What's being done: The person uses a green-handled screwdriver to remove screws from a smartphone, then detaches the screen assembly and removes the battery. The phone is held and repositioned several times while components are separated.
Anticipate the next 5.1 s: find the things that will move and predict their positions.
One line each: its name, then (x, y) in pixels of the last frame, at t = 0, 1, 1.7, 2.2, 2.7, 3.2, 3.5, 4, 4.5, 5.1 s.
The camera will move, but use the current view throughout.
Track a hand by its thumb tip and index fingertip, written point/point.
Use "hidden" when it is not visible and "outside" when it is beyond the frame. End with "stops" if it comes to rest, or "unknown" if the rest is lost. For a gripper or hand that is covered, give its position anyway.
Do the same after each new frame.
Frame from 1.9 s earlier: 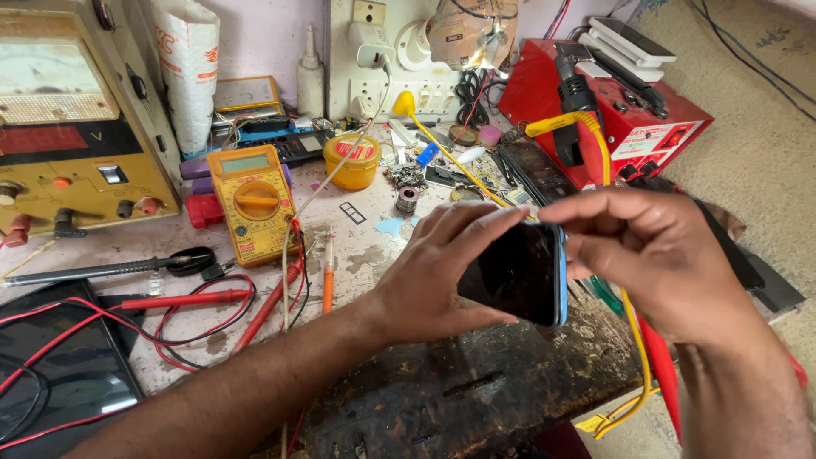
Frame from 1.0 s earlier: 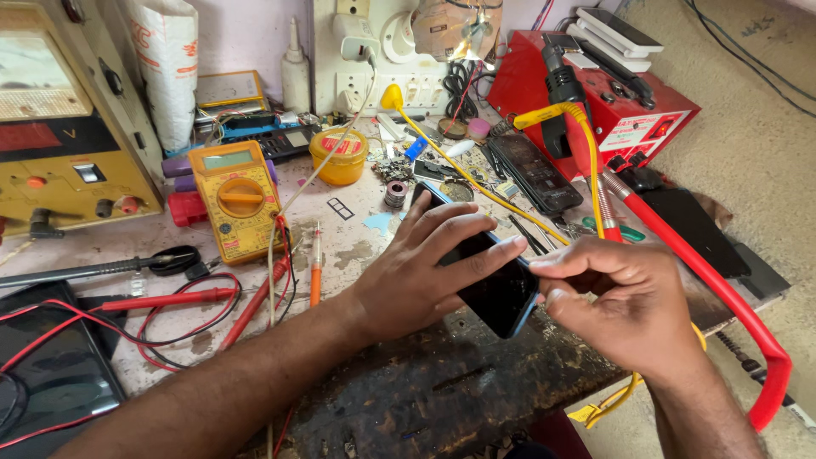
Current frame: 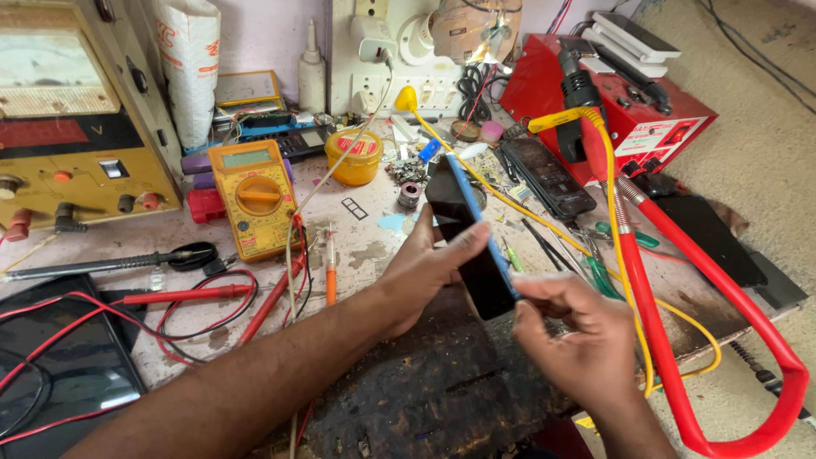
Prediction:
smartphone body with screen: (469, 242) (464, 236) (439, 227) (468, 245) (460, 283) (460, 307) stops
blue phone back frame: (481, 223) (481, 229) (445, 226) (472, 245) (464, 278) (465, 302) stops
white phone battery with blue writing: hidden hidden hidden hidden (448, 273) (446, 295) (449, 297) (451, 301) stops
dark metal tweezers: (549, 249) (549, 249) (549, 249) (549, 249) (549, 249) (549, 249) (549, 249) (549, 249) (553, 252) (591, 336)
left hand: (480, 238)/(456, 206) (482, 235)/(456, 189) (443, 214)/(444, 193) (462, 248)/(472, 207) (384, 162)/(399, 160) (450, 232)/(454, 224) (434, 339)/(461, 248) (437, 355)/(465, 265) stops
right hand: (522, 309)/(521, 284) (496, 313)/(493, 244) (463, 310)/(494, 243) (472, 335)/(514, 251) (476, 355)/(531, 263) (483, 367)/(515, 274) (486, 370)/(514, 278) (508, 353)/(525, 284) (574, 275)/(582, 261) (564, 319)/(574, 312)

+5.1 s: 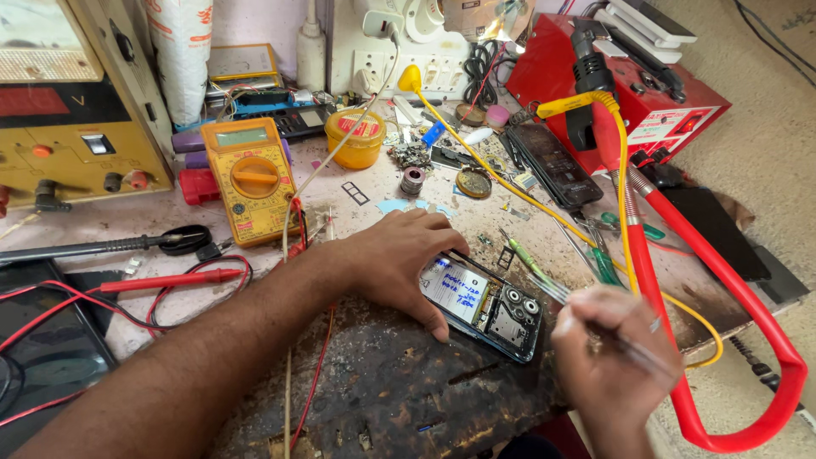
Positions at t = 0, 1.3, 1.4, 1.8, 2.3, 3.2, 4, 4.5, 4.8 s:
blue phone back frame: (464, 293) (463, 292) (463, 291) (473, 291) (456, 207) (458, 206) (464, 221) (450, 218) (450, 218)
dark metal tweezers: (599, 325) (528, 360) (532, 362) (614, 362) (638, 361) (633, 351) (621, 334) (594, 229) (549, 233)
left hand: (438, 343)/(462, 254) (438, 342)/(465, 255) (439, 343)/(466, 254) (445, 337)/(470, 247) (447, 252)/(436, 163) (446, 240)/(433, 163) (464, 249)/(461, 222) (459, 348)/(467, 273) (469, 359)/(474, 265)
right hand: (567, 306)/(578, 299) (507, 352)/(508, 331) (513, 344)/(518, 329) (585, 338)/(599, 341) (608, 328)/(617, 331) (595, 327)/(611, 326) (586, 314)/(587, 301) (580, 231)/(586, 230) (544, 241)/(548, 223)

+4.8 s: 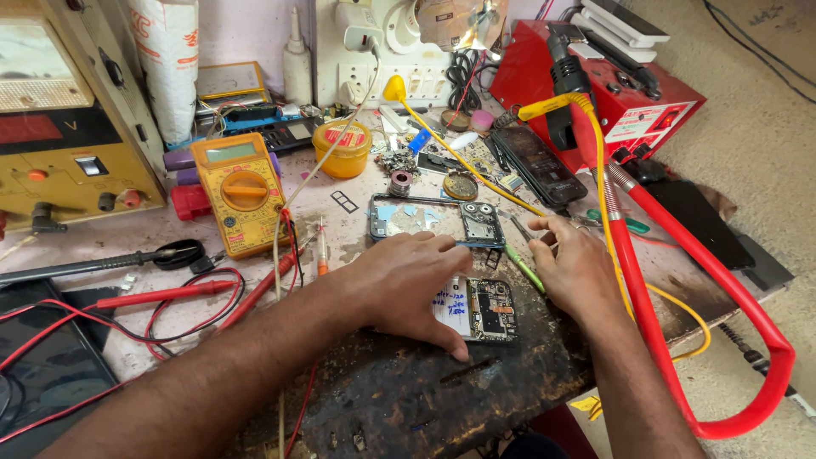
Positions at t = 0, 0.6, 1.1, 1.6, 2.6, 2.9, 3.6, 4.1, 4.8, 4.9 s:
dark metal tweezers: (528, 235) (544, 251) stops
green-handled screwdriver: (524, 269) (525, 273) (551, 286) (533, 345) (500, 346) (530, 353) (505, 356) (552, 338) (514, 270) (514, 270)
left hand: (459, 362)/(461, 270) (458, 364)/(471, 294) (467, 353)/(462, 295) (465, 353)/(471, 297) (468, 357)/(488, 301) (466, 355)/(479, 292) (464, 357)/(486, 311) (471, 362)/(500, 300) (439, 369)/(439, 277) (437, 365)/(449, 267)
right hand: (531, 244)/(534, 226) (523, 276)/(530, 261) (560, 294)/(588, 270) (532, 350)/(558, 343) (501, 376)/(517, 366) (539, 380)/(553, 369) (507, 390)/(514, 376) (547, 372)/(561, 354) (487, 302)/(500, 295) (468, 305)/(482, 296)

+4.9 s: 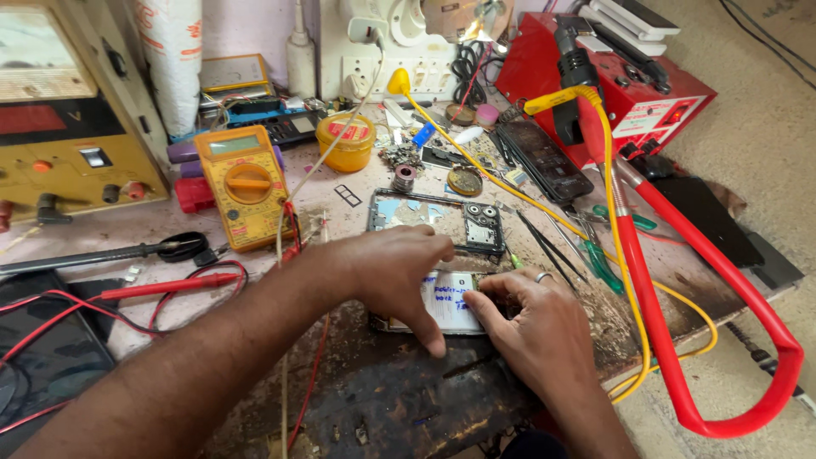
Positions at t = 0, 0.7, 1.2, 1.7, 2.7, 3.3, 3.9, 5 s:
smartphone body with screen: (447, 306) (442, 325) (450, 311) stops
white phone battery with blue writing: (444, 302) (444, 290) (448, 272) (457, 273) (503, 279) (505, 267) (534, 242) (533, 203)
piece of yellow tape: hidden (477, 266) (494, 251) (498, 237) (501, 213) (435, 207) (375, 202) (375, 202)
left hand: (439, 357)/(451, 259) (406, 355)/(422, 267) (467, 272)/(455, 250) (490, 230)/(475, 235) (488, 205)/(479, 225) (451, 175)/(469, 162) (510, 274)/(526, 259) (498, 234)/(499, 184)
right hand: (470, 298)/(485, 288) (486, 263)/(486, 273) (498, 260)/(508, 229) (504, 258)/(521, 219) (529, 249)/(518, 232) (535, 254)/(528, 247) (560, 272)/(561, 272) (528, 248)/(530, 246)

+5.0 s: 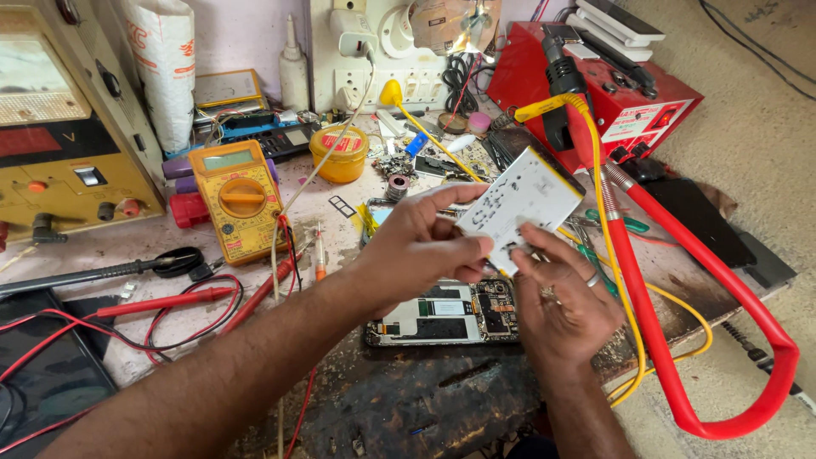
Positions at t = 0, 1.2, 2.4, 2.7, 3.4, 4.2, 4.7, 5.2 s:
white phone battery with blue writing: (520, 212) (492, 282) (488, 274) (488, 276) (513, 294) (498, 271) (499, 268) (504, 264)
left hand: (487, 243)/(488, 194) (464, 248)/(463, 259) (452, 250)/(453, 240) (443, 251)/(451, 231) (475, 236)/(475, 241) (472, 211)/(468, 224) (474, 212)/(471, 226) (477, 212)/(475, 227)
right hand: (517, 256)/(518, 254) (515, 258)/(523, 232) (499, 256)/(511, 232) (502, 253)/(514, 230) (538, 263)/(552, 235) (525, 247)/(543, 217) (526, 247)/(545, 221) (534, 248)/(554, 221)

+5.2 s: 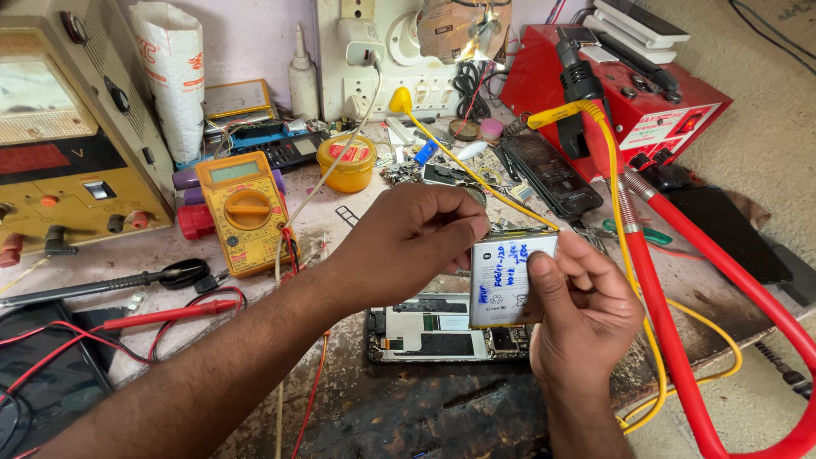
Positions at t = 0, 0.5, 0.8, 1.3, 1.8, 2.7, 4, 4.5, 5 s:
smartphone body with screen: (447, 330) (447, 330) (447, 330) (447, 330) (447, 330) (447, 330) (447, 330) (447, 336) (453, 311)
white phone battery with blue writing: (511, 280) (514, 279) (514, 280) (499, 289) (497, 288) (472, 296) (442, 240) stops
left hand: (482, 227)/(480, 242) (485, 228)/(485, 243) (485, 238)/(488, 243) (480, 249)/(482, 254) (484, 254)/(478, 248) (475, 259)/(486, 191) (431, 261)/(436, 265) (423, 390)/(423, 297) (442, 357)/(433, 273)
right hand: (543, 263)/(565, 234) (546, 266)/(567, 242) (542, 267)/(564, 240) (520, 272)/(540, 246) (521, 267)/(539, 237) (510, 260)/(505, 245) (505, 226)/(510, 218) (493, 350)/(512, 323) (522, 310)/(528, 300)

